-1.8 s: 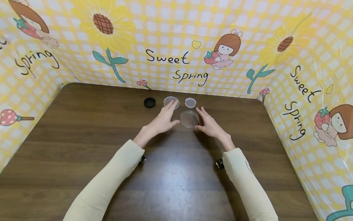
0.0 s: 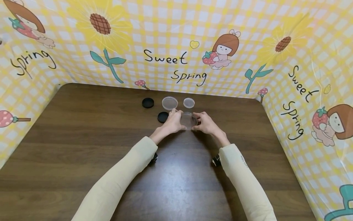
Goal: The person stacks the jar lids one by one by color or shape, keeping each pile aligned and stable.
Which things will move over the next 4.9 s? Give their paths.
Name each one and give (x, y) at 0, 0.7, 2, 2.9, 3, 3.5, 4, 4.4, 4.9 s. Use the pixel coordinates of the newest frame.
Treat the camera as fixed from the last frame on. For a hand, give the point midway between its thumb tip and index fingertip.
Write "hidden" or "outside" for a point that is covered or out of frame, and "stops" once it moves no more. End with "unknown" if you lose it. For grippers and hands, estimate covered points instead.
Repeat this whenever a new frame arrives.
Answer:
large clear lid: (188, 120) (186, 123) (174, 138) stops
left hand: (180, 120) (177, 122) (164, 135) (163, 137) (163, 137) (163, 137) (163, 138) (163, 137) (158, 124)
right hand: (187, 120) (185, 123) (175, 136) (175, 137) (175, 137) (175, 137) (174, 136) (174, 135) (174, 129)

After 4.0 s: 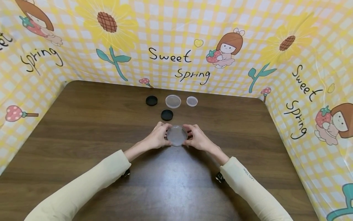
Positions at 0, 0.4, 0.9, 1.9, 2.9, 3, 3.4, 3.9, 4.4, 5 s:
left hand: (166, 135) (166, 134) (162, 121) (164, 101) stops
right hand: (178, 134) (177, 132) (177, 127) (176, 109) (172, 100) stops

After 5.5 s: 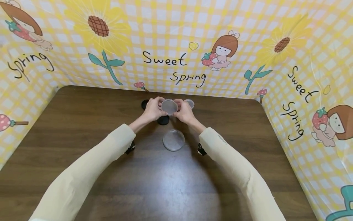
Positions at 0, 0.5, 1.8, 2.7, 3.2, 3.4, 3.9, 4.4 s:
medium translucent lid: (169, 107) (170, 110) (173, 129) (174, 137) stops
left hand: (161, 107) (161, 110) (164, 128) (165, 137) stops
right hand: (168, 107) (169, 110) (172, 129) (172, 137) stops

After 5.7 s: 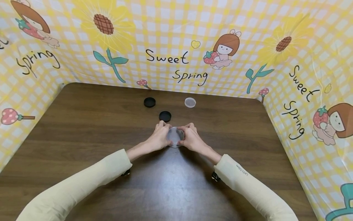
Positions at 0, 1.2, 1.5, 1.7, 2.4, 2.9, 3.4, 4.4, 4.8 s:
left hand: (167, 135) (167, 134) (168, 131) (168, 126) (173, 113) (178, 106) (178, 104) (182, 102) (183, 102)
right hand: (172, 135) (171, 133) (174, 129) (175, 126) (181, 117) (190, 110) (190, 107) (187, 102) (186, 103)

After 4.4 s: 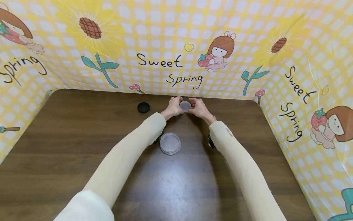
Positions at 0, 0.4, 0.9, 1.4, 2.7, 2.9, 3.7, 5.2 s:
small translucent lid: (185, 106) (185, 106) (183, 104) (182, 103) (177, 113) (176, 116) (172, 130) (169, 140)
left hand: (177, 106) (178, 106) (176, 104) (175, 103) (169, 113) (168, 116) (163, 130) (161, 140)
right hand: (182, 106) (181, 106) (179, 105) (178, 104) (174, 114) (173, 116) (168, 130) (166, 140)

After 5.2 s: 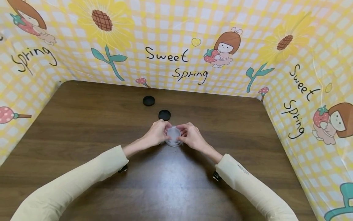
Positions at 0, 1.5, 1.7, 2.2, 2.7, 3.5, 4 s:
black lid: (164, 115) (164, 115) (164, 115) (164, 115) (164, 114) (165, 113) (172, 110)
left hand: (166, 133) (165, 133) (165, 131) (157, 116) (156, 114) (158, 113) (164, 111)
right hand: (171, 133) (170, 133) (171, 132) (170, 117) (163, 113) (163, 113) (168, 111)

